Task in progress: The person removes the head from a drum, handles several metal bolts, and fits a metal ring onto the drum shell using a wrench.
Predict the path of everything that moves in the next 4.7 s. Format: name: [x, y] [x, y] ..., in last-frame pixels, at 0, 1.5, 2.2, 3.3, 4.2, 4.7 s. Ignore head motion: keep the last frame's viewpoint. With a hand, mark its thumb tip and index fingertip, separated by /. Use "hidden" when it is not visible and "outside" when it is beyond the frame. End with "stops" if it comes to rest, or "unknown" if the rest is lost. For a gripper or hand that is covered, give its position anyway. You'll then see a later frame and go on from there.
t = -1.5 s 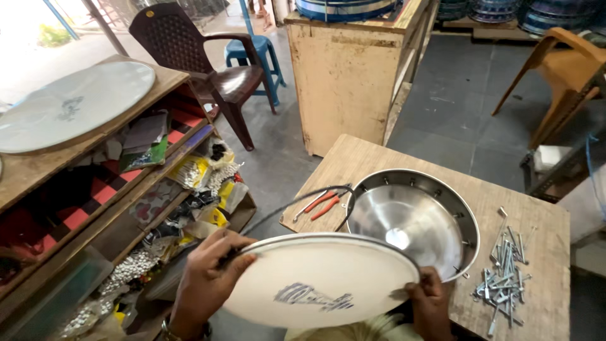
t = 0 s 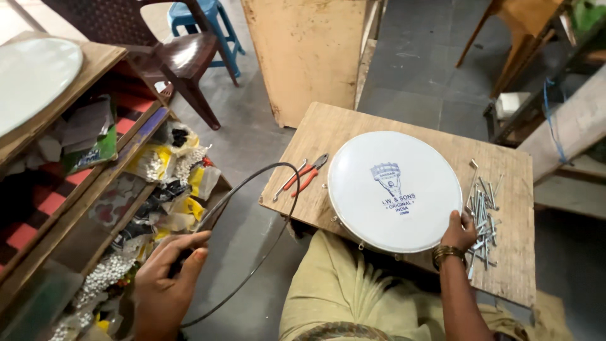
thin metal ring: [232, 244] [395, 198] stops
left hand: [203, 250]/[201, 234] [330, 177]/[329, 167] [328, 181]/[324, 168] [324, 181]/[321, 169] [326, 183]/[322, 170] [329, 186]/[325, 172]
right hand: [455, 210]/[460, 210] [475, 206]/[473, 196] [465, 211]/[468, 204] [451, 211]/[463, 199] [451, 211]/[461, 203] [459, 213]/[469, 208]

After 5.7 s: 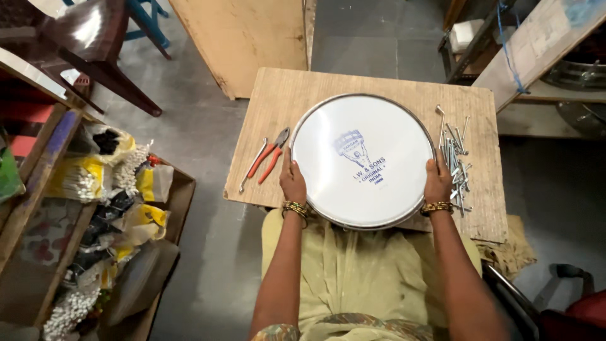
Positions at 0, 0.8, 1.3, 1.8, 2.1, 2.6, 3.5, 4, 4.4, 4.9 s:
white drum head with blue logo: [363, 161] [358, 159] [358, 156] [366, 158] [367, 150] [360, 142] [365, 142] stops
thin metal ring: [363, 162] [357, 160] [359, 156] [365, 158] [366, 151] [359, 142] [364, 141] stops
steel drum shell: [363, 165] [357, 163] [359, 159] [366, 161] [367, 154] [359, 146] [365, 145] stops
metal tension hook: hidden hidden [446, 212] [446, 212] [445, 211] [442, 215] [412, 211] stops
left hand: [294, 162]/[287, 148] [289, 163]/[283, 149] [293, 173]/[273, 164] [324, 203]/[329, 200] [327, 196]/[333, 193] [319, 188]/[326, 186] [312, 182]/[290, 176] [311, 175]/[296, 165] stops
right hand: [430, 161]/[439, 150] [427, 157]/[433, 146] [480, 204]/[478, 200] [444, 219]/[450, 224] [446, 220]/[455, 222] [441, 229]/[454, 227] [423, 207]/[421, 205] [415, 197]/[415, 199] [410, 195]/[411, 199] [410, 198]/[411, 201]

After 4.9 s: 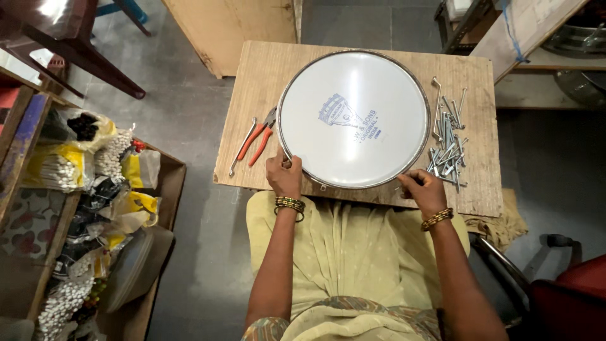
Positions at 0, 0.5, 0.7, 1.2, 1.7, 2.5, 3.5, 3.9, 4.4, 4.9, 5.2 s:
metal tension hook: [400, 189] hidden hidden hidden [411, 180] [346, 189] [330, 181] [336, 178] [281, 187] [302, 185] [330, 181]
metal bolt: hidden hidden hidden hidden hidden hidden hidden hidden [394, 133] [423, 155] [434, 173]
left hand: [295, 158]/[282, 144] [297, 154]/[282, 145] [296, 154]/[283, 145] [294, 152]/[283, 142] [294, 158]/[282, 144] [326, 187]/[331, 186] [328, 178]/[333, 177] [331, 188]/[332, 179] [283, 198]/[283, 193] [296, 195]/[293, 190] [301, 193]/[298, 186]
right hand: [400, 176]/[402, 179] [420, 152]/[422, 155] [418, 151]/[422, 153] [418, 150]/[424, 150] [416, 176]/[420, 176] [355, 193]/[356, 188] [333, 181]/[335, 173] [342, 181]/[343, 175] [427, 148]/[430, 142] [432, 162]/[435, 156] [438, 176]/[438, 173]

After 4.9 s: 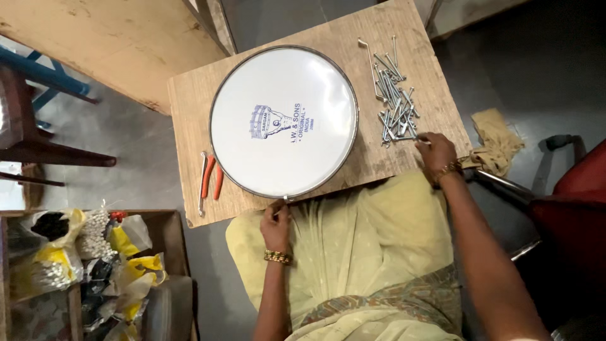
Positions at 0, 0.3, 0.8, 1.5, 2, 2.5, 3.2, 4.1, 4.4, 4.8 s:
metal tension hook: [285, 198] [311, 189] [311, 189] [312, 184] [314, 184] [315, 183] [317, 183] [321, 185] [321, 183] [323, 180]
metal bolt: [409, 138] [426, 154] [449, 146] [368, 197] [325, 199] hidden hidden hidden hidden hidden
left hand: [284, 207]/[282, 202] [288, 205]/[285, 198] [285, 202]/[282, 194] [307, 187]/[306, 180] [311, 188]/[307, 179] [312, 187]/[308, 179] [313, 187]/[309, 178] [315, 189]/[312, 184] stops
right hand: [419, 144]/[422, 138] [430, 157]/[430, 154] [452, 145]/[451, 142] [371, 190]/[370, 187] [330, 190]/[327, 189] [329, 190]/[327, 189] [330, 189]/[327, 187] [331, 185]/[321, 181] [331, 183]/[322, 178] [328, 180]/[318, 175]

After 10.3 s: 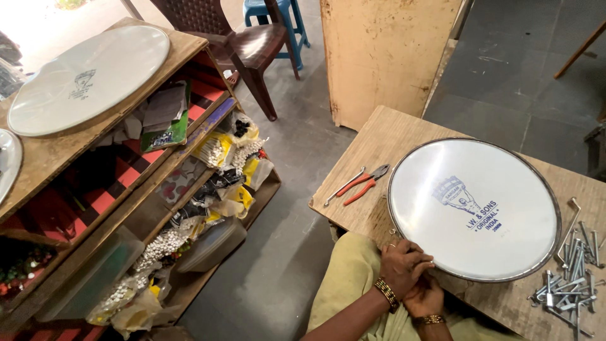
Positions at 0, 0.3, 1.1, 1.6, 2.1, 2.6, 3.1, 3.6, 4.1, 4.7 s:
right hand: [426, 270]/[420, 258] [428, 269]/[422, 255] [429, 271]/[423, 257] [426, 271]/[417, 259] [424, 269]/[415, 259] [426, 273]/[417, 260] [421, 268]/[417, 259] [422, 272]/[415, 264] [421, 275]/[413, 269] [417, 272]/[410, 268]

